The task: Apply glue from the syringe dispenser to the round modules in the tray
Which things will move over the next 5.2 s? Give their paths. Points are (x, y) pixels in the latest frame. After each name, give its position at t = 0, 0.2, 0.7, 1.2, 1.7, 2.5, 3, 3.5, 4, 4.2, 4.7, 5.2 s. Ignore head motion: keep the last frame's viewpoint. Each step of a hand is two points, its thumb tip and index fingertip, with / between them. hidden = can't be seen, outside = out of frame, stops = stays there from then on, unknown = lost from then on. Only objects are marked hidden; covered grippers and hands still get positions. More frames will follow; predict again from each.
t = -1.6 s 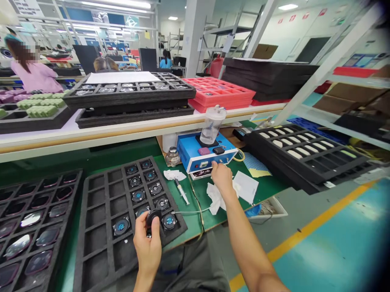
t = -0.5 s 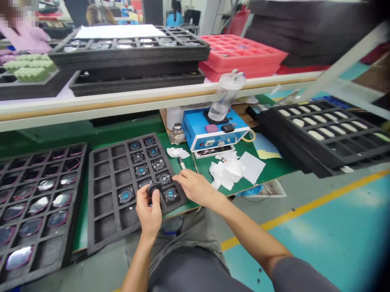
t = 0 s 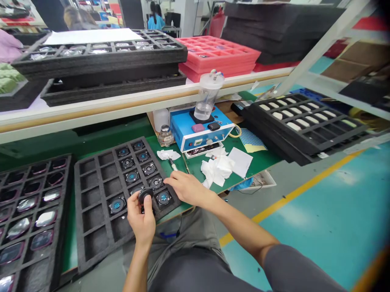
right hand: (173, 184)/(164, 182) (173, 184)/(163, 182) (171, 184)/(162, 173) (209, 140)/(211, 145) (206, 144)/(213, 145) (169, 190)/(159, 188) (171, 189)/(164, 189) (170, 189)/(162, 188) (170, 189)/(165, 189) stops

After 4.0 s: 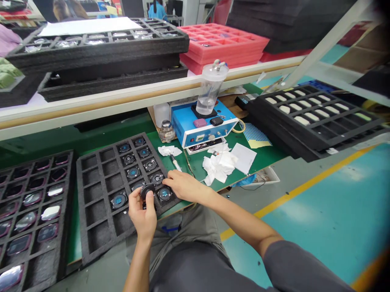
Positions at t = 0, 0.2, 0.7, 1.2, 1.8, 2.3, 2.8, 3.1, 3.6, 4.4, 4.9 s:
white glue syringe with black tip: (175, 163) (175, 163) (175, 163) (175, 163) (175, 163) (175, 163) (175, 163) (175, 163) (175, 163) (171, 170) (175, 167)
right hand: (171, 185)/(166, 185) (171, 185)/(166, 185) (170, 185)/(166, 186) (171, 185)/(166, 186) (172, 182)/(162, 173) (213, 138)/(216, 141) (210, 141)/(216, 147) (188, 166)/(188, 165) (179, 174)/(182, 169) (180, 174)/(180, 170) (184, 171)/(182, 164)

